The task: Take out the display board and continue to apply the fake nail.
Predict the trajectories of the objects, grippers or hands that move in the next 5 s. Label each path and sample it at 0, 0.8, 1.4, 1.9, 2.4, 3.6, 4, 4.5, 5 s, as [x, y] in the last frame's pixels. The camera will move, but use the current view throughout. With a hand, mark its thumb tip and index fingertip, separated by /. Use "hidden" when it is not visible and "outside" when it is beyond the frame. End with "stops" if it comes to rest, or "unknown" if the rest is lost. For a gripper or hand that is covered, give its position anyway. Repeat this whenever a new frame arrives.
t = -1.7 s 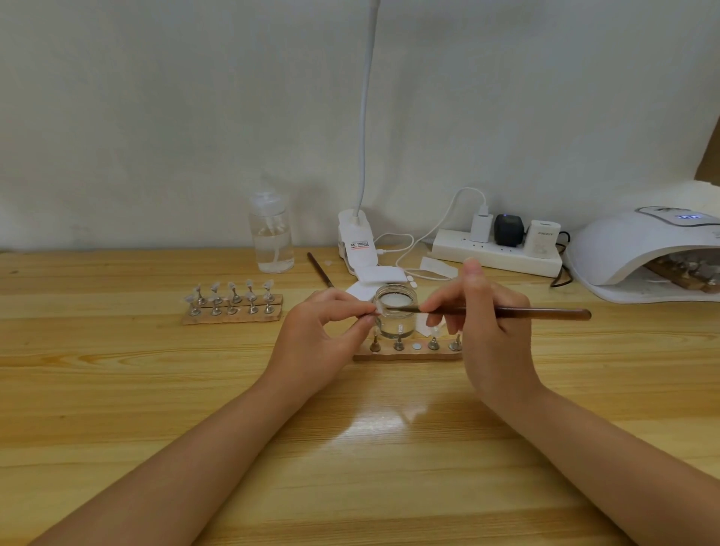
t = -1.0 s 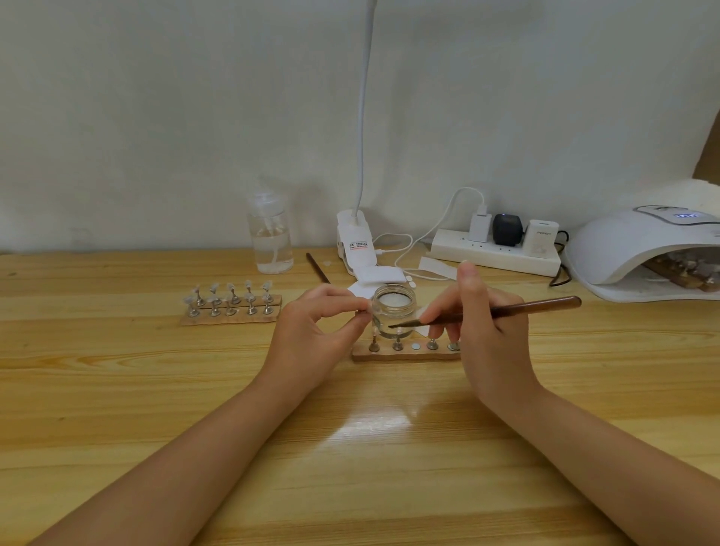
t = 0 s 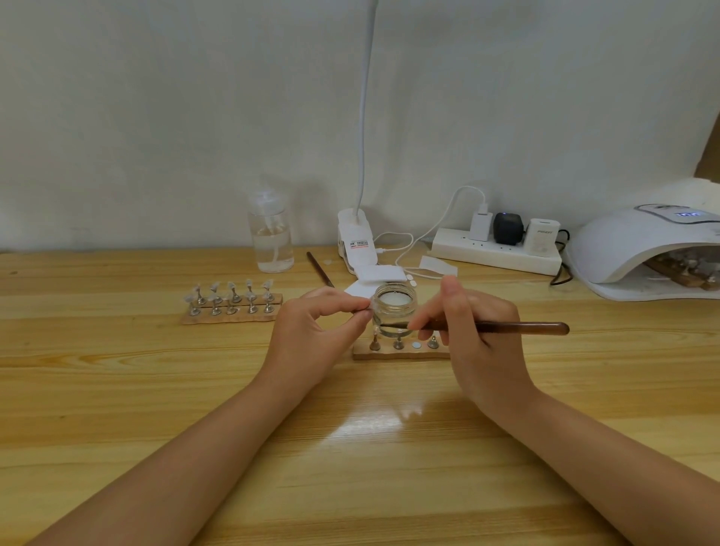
brown-handled nail brush: [475, 326] [478, 318] [477, 326] [467, 325] [468, 321] [464, 326] [470, 324] [477, 330] [488, 305]
left hand: [370, 314]/[377, 298] [371, 316]/[378, 300] [372, 313]/[377, 301] [373, 313]/[377, 302] [375, 312]/[380, 303] [373, 316]/[370, 310] [372, 319]/[373, 312] [371, 318]/[371, 312] [381, 320]/[380, 314]
right hand: [447, 279]/[407, 321] [452, 271]/[410, 307] [445, 276]/[409, 327] [437, 273]/[399, 313] [447, 272]/[404, 305] [439, 278]/[400, 313] [439, 274]/[404, 314] [448, 276]/[402, 321] [471, 249]/[427, 273]

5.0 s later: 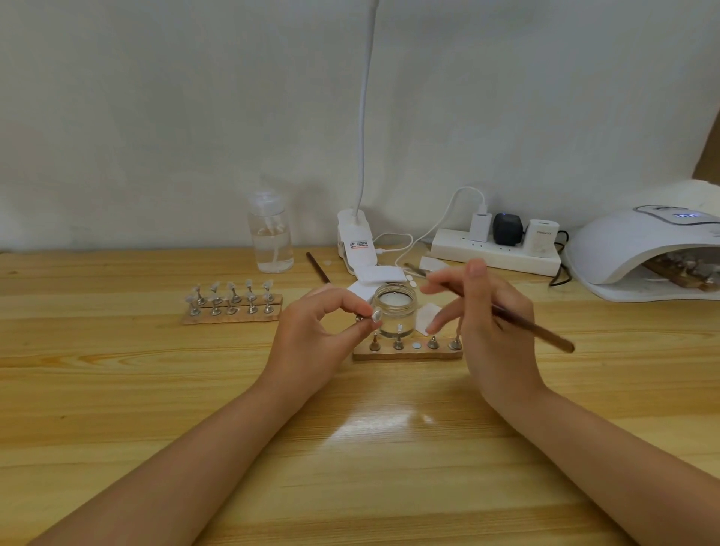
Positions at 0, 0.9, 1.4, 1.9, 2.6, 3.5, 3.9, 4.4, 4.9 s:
brown-handled nail brush: [488, 306] [443, 325] [475, 307] [464, 325] [490, 320] [447, 325] [451, 317] [440, 246] [430, 241]
metal nail stand with fake nail: [368, 317] [382, 317] [419, 310] [418, 337] [412, 335] stops
metal nail stand with fake nail: [454, 340] [454, 340] [454, 340] [454, 340] [454, 337] [392, 322] [377, 314] [369, 307] [366, 306]
left hand: [381, 320]/[380, 315] [390, 324]/[395, 313] [400, 354]/[379, 298] [388, 355]/[377, 316] [382, 352]/[374, 314] [398, 333]/[405, 316] [387, 321]/[392, 310] [374, 314]/[384, 300] [373, 313]/[383, 300]
right hand: [471, 250]/[427, 274] [378, 324]/[394, 304] [413, 311]/[427, 291] [413, 339]/[419, 318] [442, 330]/[454, 311] [392, 324]/[399, 304] [403, 298]/[393, 280] [399, 241]/[411, 258] [386, 238]/[406, 257]

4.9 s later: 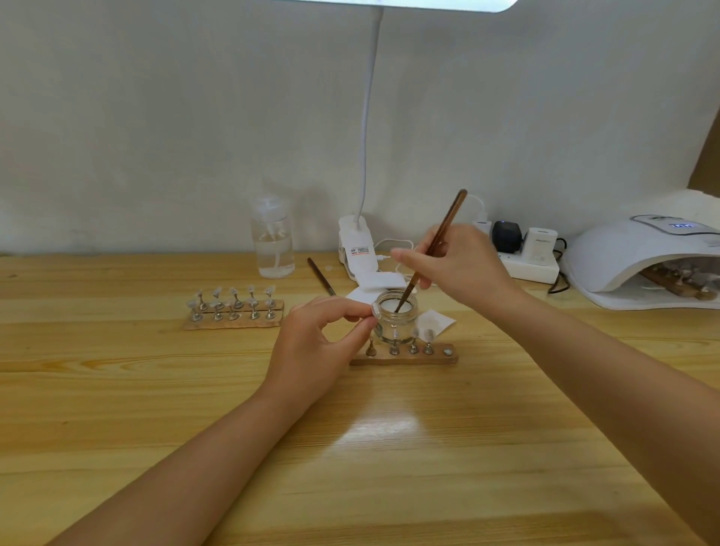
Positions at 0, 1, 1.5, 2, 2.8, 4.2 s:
brown-handled nail brush: [432, 250] [469, 286] [465, 328] [459, 332] [467, 329] [476, 331]
right hand: [388, 246]/[408, 265] [432, 262]/[423, 262] [425, 287]/[407, 306] [415, 288]/[402, 311] [429, 283]/[410, 312] [440, 276]/[414, 317]

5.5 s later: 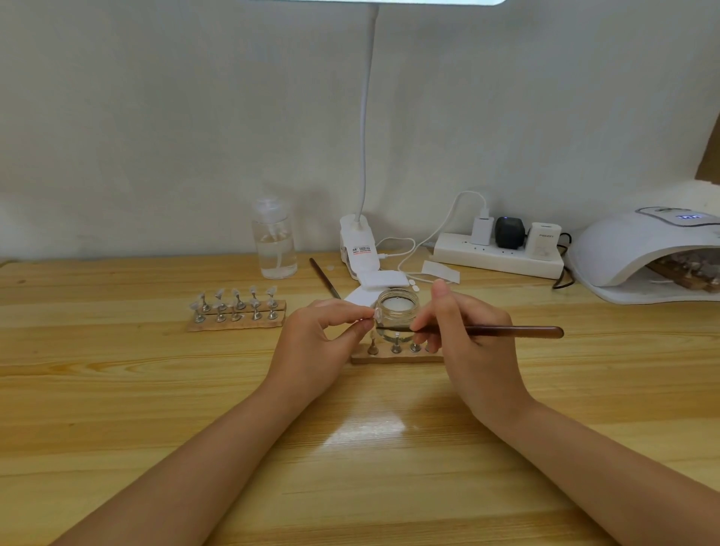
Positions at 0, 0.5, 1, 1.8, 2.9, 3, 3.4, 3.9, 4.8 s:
brown-handled nail brush: [470, 330] [469, 329] [480, 325] [459, 340] [455, 338] [452, 340] [468, 339] [465, 335] [464, 333]
right hand: [434, 284]/[408, 325] [434, 284]/[408, 319] [452, 276]/[420, 319] [424, 294]/[400, 332] [423, 293]/[402, 325] [418, 293]/[399, 327] [432, 290]/[404, 327] [424, 291]/[405, 334] [427, 285]/[407, 323]

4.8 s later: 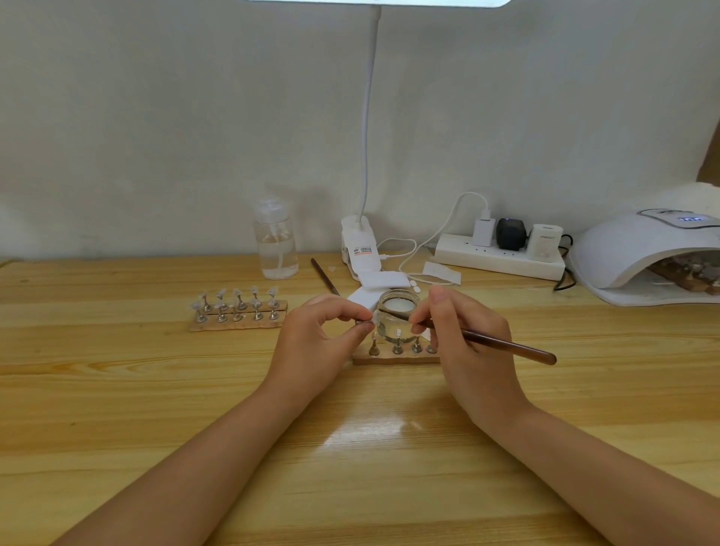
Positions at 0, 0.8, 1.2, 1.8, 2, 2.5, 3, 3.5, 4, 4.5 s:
brown-handled nail brush: [466, 334] [460, 334] [467, 337] [461, 332] [469, 333] [470, 331] [509, 300] [440, 336] [510, 277] [500, 319]
metal nail stand with fake nail: [367, 320] [368, 321] [368, 320] [368, 310] [367, 311] [369, 312] [374, 314] [386, 325] [451, 277] [456, 341]
left hand: [374, 327]/[378, 316] [373, 328]/[379, 317] [373, 325]/[378, 315] [371, 317]/[381, 306] [371, 316]/[380, 300] [370, 319]/[380, 303] [378, 323]/[384, 301] [393, 333]/[400, 307] [404, 352]/[382, 315] [393, 356]/[379, 326]
right hand: [428, 286]/[408, 324] [423, 289]/[405, 325] [424, 290]/[406, 335] [424, 284]/[405, 320] [427, 281]/[407, 327] [427, 288]/[408, 326] [507, 248]/[446, 281] [386, 332]/[391, 308] [437, 276]/[455, 260] [443, 339]/[449, 318]

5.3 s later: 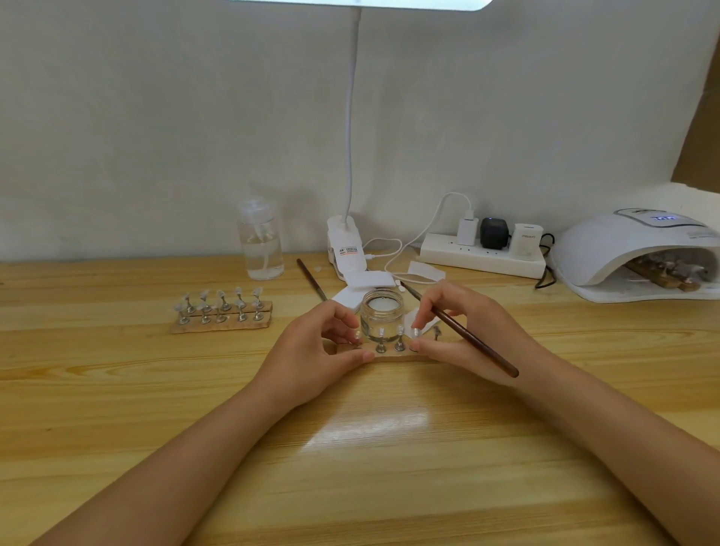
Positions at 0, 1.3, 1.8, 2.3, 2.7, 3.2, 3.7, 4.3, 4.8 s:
brown-handled nail brush: [457, 326] [439, 256] [419, 249] [454, 250] [464, 244] [445, 317] [441, 318] [458, 315] [450, 314]
metal nail stand with fake nail: [415, 339] [351, 317] stops
left hand: [375, 357]/[360, 330] [361, 320]/[365, 313] [362, 318]/[366, 308] stops
right hand: [405, 342]/[411, 320] [398, 238]/[408, 265] [382, 228]/[403, 265] [429, 228]/[440, 259] [444, 200]/[428, 230] [413, 270]/[383, 302] [409, 270]/[383, 302] [429, 264]/[396, 312] [419, 268]/[390, 303]

